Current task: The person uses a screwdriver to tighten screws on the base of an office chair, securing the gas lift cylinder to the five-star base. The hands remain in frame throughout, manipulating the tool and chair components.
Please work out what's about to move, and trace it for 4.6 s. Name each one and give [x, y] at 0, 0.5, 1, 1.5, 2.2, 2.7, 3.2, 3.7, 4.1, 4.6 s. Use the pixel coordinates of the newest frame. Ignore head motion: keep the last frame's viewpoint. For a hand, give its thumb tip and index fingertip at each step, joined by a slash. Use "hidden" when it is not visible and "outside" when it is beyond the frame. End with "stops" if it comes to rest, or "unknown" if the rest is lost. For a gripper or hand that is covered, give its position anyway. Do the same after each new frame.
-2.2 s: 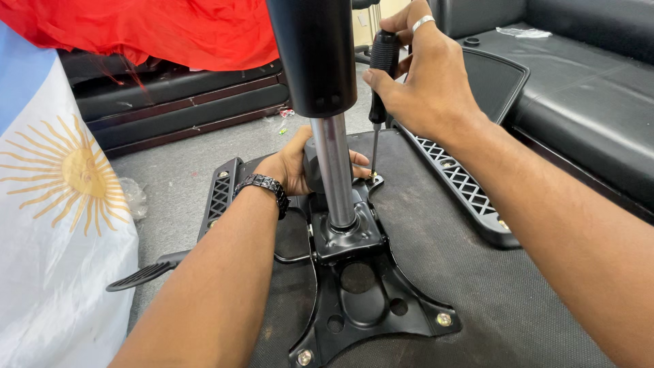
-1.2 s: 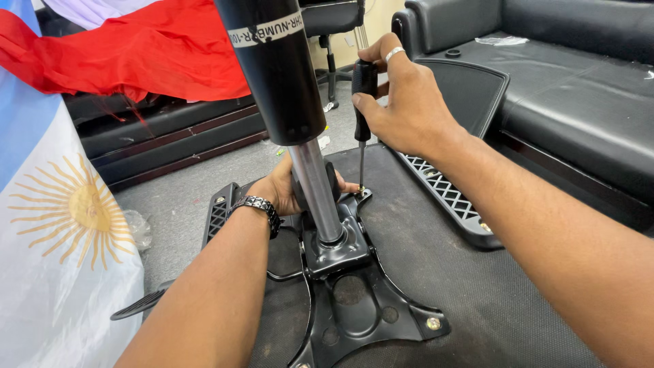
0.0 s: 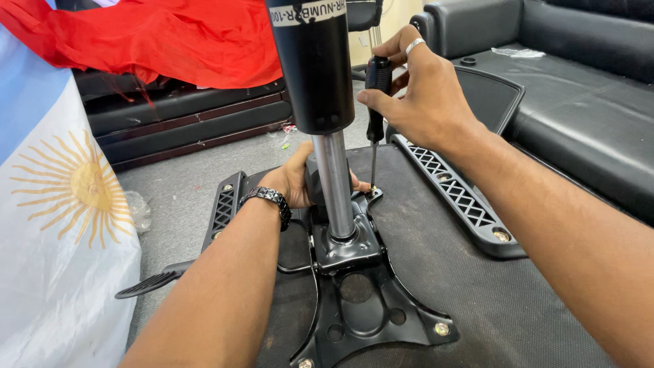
left hand: [321, 133]/[352, 177] [329, 134]/[355, 176] [323, 131]/[354, 179] [329, 138]/[358, 179] [333, 138]/[344, 178] [334, 151]/[346, 176] [323, 131]/[343, 177] [315, 125]/[345, 175] stops
right hand: [366, 96]/[385, 57] [365, 90]/[379, 54] [371, 93]/[383, 56] [371, 99]/[386, 62] [382, 98]/[397, 61] [375, 103]/[386, 63] [372, 104]/[389, 66] [379, 105]/[395, 70] [374, 108]/[397, 72] [376, 88]/[388, 51]

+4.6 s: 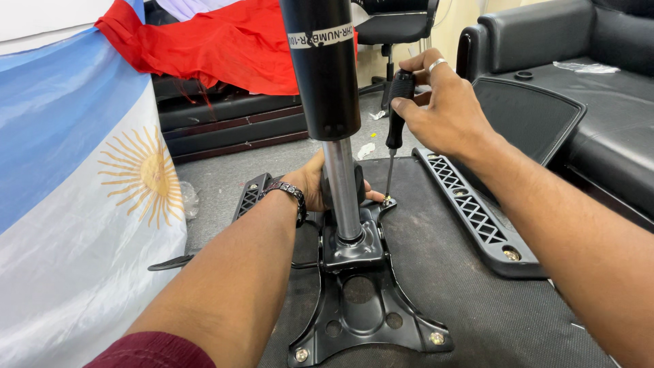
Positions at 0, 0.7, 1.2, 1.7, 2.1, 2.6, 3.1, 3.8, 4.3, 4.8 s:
right hand: [392, 98]/[406, 63] [389, 102]/[403, 69] [389, 106]/[409, 72] [395, 101]/[411, 68] [395, 107]/[413, 68] [388, 110]/[407, 67] [390, 112]/[408, 73] [393, 108]/[411, 69] [387, 108]/[405, 71] [393, 103]/[404, 68]

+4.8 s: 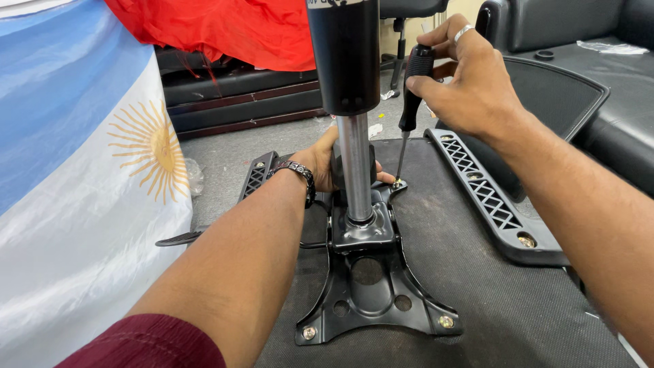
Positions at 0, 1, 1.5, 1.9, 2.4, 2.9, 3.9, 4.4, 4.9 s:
left hand: [340, 109]/[372, 157] [343, 118]/[376, 160] [349, 119]/[375, 160] [351, 116]/[375, 152] [345, 116]/[368, 142] [345, 109]/[371, 140] [345, 110]/[371, 140] [353, 119]/[376, 147] [347, 117]/[372, 144]
right hand: [413, 80]/[426, 43] [410, 86]/[429, 47] [415, 83]/[433, 47] [412, 89]/[432, 48] [406, 88]/[421, 53] [400, 94]/[420, 56] [408, 84]/[423, 48] [414, 84]/[429, 52] [414, 83]/[432, 47]

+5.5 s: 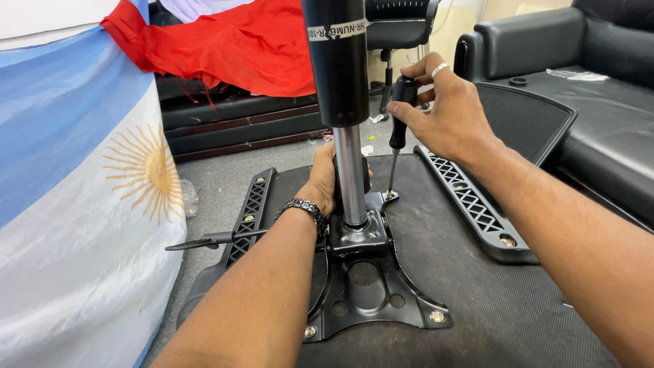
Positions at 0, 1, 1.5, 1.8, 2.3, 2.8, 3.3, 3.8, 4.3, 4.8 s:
right hand: [396, 109]/[412, 76] [387, 105]/[405, 72] [389, 103]/[402, 70] [388, 96]/[400, 66] [388, 107]/[407, 74] [396, 105]/[407, 70] [393, 108]/[406, 74] [391, 109]/[406, 71] [396, 103]/[405, 67] [392, 111]/[409, 70]

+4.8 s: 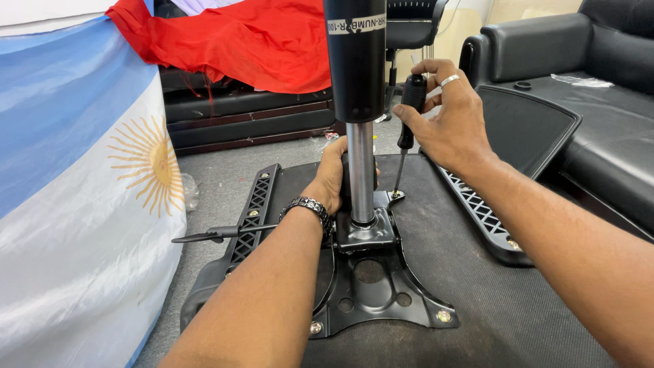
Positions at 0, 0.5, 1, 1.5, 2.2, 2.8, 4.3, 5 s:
left hand: [355, 134]/[374, 158] [353, 132]/[371, 159] [347, 142]/[368, 163] [360, 135]/[389, 179] [350, 129]/[381, 175] [351, 129]/[383, 180] [353, 133]/[382, 170] [354, 137]/[384, 170]

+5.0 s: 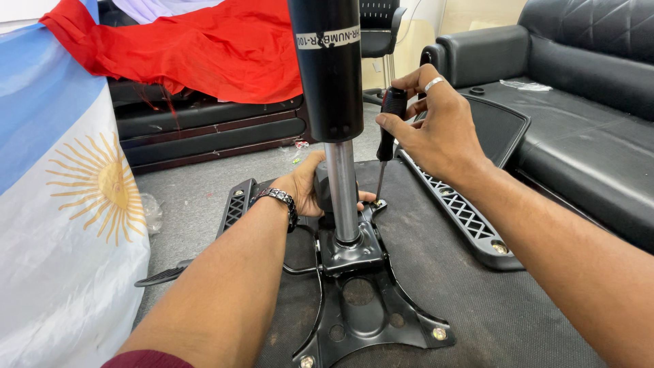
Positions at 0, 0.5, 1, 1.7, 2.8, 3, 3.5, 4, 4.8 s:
chair tilt mechanism with gas lift cylinder: [347, 236] [344, 238] [343, 238] [342, 237] [342, 235] [342, 235] [337, 231] [332, 234] [342, 225]
left hand: [331, 147]/[363, 179] [325, 137]/[362, 182] [328, 133]/[357, 177] [327, 137]/[360, 177] [320, 134]/[358, 173] [318, 131]/[360, 172] [330, 146]/[350, 180] [323, 147]/[349, 178] [334, 155]/[345, 165]
right hand: [385, 120]/[401, 91] [394, 114]/[404, 84] [388, 118]/[403, 87] [392, 118]/[401, 86] [386, 118]/[404, 83] [384, 116]/[401, 82] [381, 115]/[397, 74] [388, 111]/[394, 72] [381, 118]/[391, 82]

